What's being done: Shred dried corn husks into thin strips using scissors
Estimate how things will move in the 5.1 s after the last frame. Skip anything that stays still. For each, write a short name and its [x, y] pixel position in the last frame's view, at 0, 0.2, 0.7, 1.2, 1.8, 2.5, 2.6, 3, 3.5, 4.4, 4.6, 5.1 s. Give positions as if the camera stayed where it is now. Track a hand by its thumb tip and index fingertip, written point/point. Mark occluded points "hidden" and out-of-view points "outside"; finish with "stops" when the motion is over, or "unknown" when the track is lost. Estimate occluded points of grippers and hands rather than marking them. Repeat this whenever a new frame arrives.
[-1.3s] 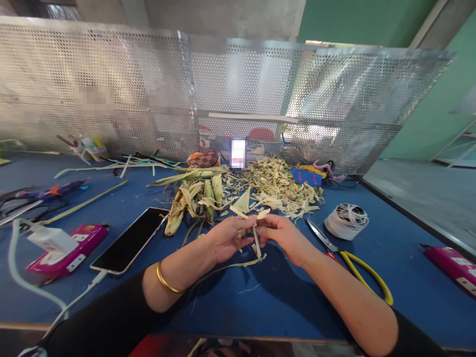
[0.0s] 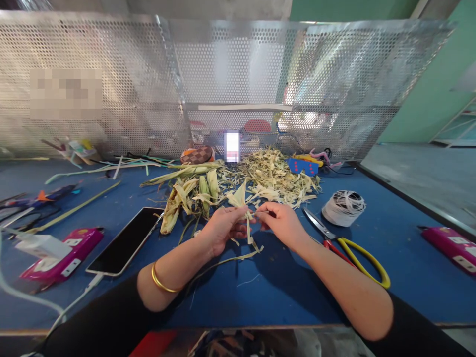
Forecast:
scissors with red and yellow handles: [337, 243] [337, 243] [337, 243] [355, 247] [268, 191] [266, 194] [267, 195] [274, 189] [282, 189] [279, 196] [280, 197] [284, 179]
narrow knotted corn husk strip: [248, 215] [248, 218] [241, 214] [252, 201] [234, 169] [244, 184] [244, 184] [247, 184] [249, 183] [251, 191] [252, 192] [248, 183]
left hand: [251, 209]/[252, 216] [253, 213]/[251, 220] [249, 213]/[245, 219] [259, 197]/[256, 202] [239, 170]/[236, 174] [250, 185]/[249, 188] [250, 185]/[249, 188] [255, 180]/[251, 185] [257, 181]/[252, 187] [259, 193]/[260, 195] [260, 192]/[260, 196] [258, 182]/[253, 180]
right hand: [255, 214]/[255, 220] [256, 214]/[254, 219] [311, 232]/[308, 226] [345, 251]/[331, 230] [262, 205]/[263, 196] [261, 209]/[261, 210] [260, 210]/[263, 213] [268, 198]/[270, 201] [278, 202]/[274, 197] [274, 213]/[272, 212] [276, 215]/[273, 211] [283, 195]/[276, 191]

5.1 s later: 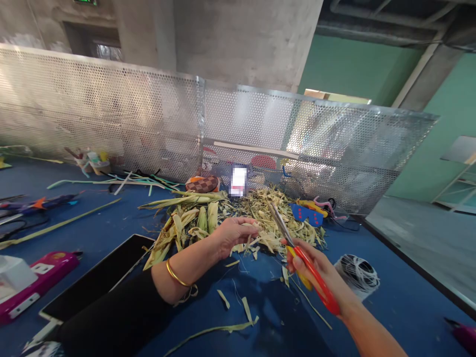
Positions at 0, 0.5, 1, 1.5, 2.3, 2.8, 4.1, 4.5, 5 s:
scissors with red and yellow handles: [299, 254] [294, 264] [293, 264] [294, 262] [295, 259] [287, 264] [282, 261] stops
narrow knotted corn husk strip: [252, 228] [245, 215] [250, 222] [250, 220] [253, 215] [255, 218] stops
left hand: [262, 229]/[257, 226] [248, 213]/[245, 210] [254, 220]/[251, 218] [254, 219]/[250, 217] [252, 217]/[248, 213] [255, 218]/[251, 214] [256, 224]/[254, 219] stops
right hand: [290, 255]/[281, 244] [280, 272]/[277, 258] [280, 268]/[278, 251] [282, 267]/[280, 252] [280, 263]/[278, 252] [279, 267]/[282, 256] [276, 267]/[277, 251] [275, 266]/[274, 254] [277, 267]/[275, 255]

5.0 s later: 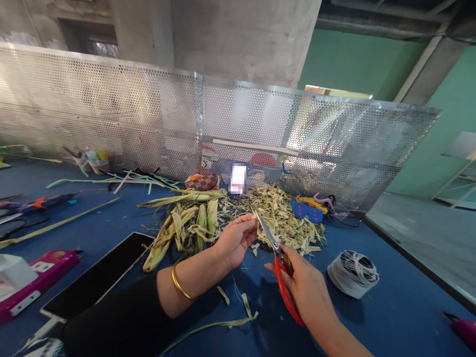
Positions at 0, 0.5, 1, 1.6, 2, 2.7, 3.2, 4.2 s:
scissors with red and yellow handles: [280, 258] [280, 258] [281, 263] [281, 263] [294, 252] [299, 253] [298, 255] [301, 260]
left hand: [257, 223]/[255, 218] [256, 220]/[257, 217] [259, 222]/[258, 221] [259, 221]/[259, 221] [262, 222]/[257, 221] [263, 221]/[259, 228] [265, 223]/[256, 224] [263, 231]/[254, 220]
right hand: [276, 263]/[274, 252] [271, 265]/[273, 252] [268, 265]/[270, 254] [269, 266]/[272, 257] [279, 252]/[282, 245] [290, 260]/[288, 241] [289, 265]/[288, 243] [298, 266]/[286, 252]

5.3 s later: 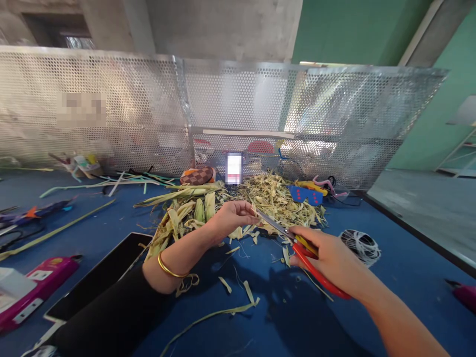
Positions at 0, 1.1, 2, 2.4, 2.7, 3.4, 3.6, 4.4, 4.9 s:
scissors with red and yellow handles: [299, 245] [299, 241] [289, 263] [289, 262] [289, 267] stops
narrow knotted corn husk strip: [255, 213] [245, 216] hidden hidden hidden hidden hidden hidden hidden
wide tapered corn husk: hidden hidden [236, 226] [236, 226] [236, 226] [253, 211] [246, 224] [258, 219] [268, 231]
left hand: [265, 222]/[256, 217] [244, 207]/[248, 206] [253, 174]/[254, 176] [202, 217]/[207, 218] unknown
right hand: [289, 255]/[286, 231] [294, 246]/[294, 233] [293, 272]/[282, 249] [293, 269]/[290, 264] [271, 244]/[267, 241] [259, 209]/[261, 215] [250, 227]/[255, 234] [276, 220]/[282, 231] [275, 222]/[278, 229]

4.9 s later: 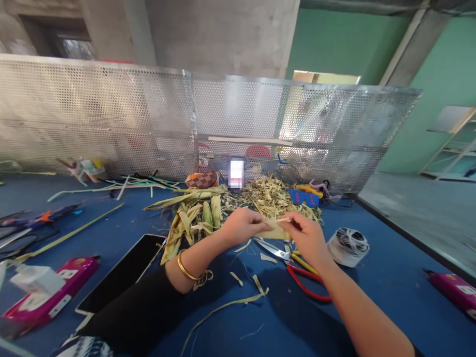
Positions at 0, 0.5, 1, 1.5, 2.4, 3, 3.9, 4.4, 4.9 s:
scissors with red and yellow handles: [292, 261] [292, 261] [292, 260] [306, 256] [296, 256] [293, 259] [294, 260] [295, 261] [299, 251]
wide tapered corn husk: [274, 229] [276, 231] [253, 227] [247, 217] [253, 233] [255, 219] [251, 234] stops
left hand: [266, 225]/[264, 230] [277, 236]/[274, 232] [263, 224]/[263, 229] [254, 212]/[254, 216] [265, 226]/[266, 232] [258, 215]/[257, 221] [264, 225]/[264, 224] [266, 228]/[266, 230] [265, 224]/[264, 224]
right hand: [280, 221]/[282, 227] [277, 224]/[283, 231] [316, 276]/[292, 252] [302, 272]/[294, 246] [285, 263]/[281, 248] [284, 268]/[282, 247] [284, 266]/[280, 250] [286, 267]/[280, 252] [295, 258]/[291, 244]

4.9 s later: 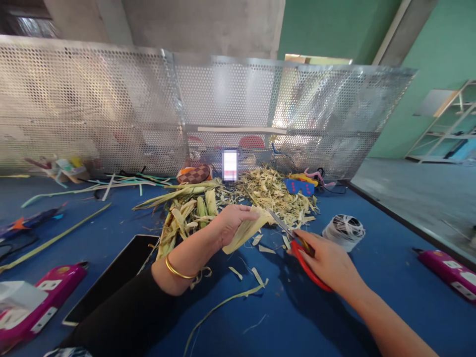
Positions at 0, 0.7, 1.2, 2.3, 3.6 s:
wide tapered corn husk: [248, 229] [258, 227] [263, 235] [264, 242] [258, 230]
left hand: [262, 217]/[261, 217] [262, 210]/[259, 210] [269, 212]/[269, 219] [271, 212]/[269, 220] [261, 203]/[262, 212]
right hand: [293, 249]/[289, 235] [266, 207]/[267, 208] [269, 214]/[269, 215] [274, 213]/[274, 220] [267, 215]/[272, 222]

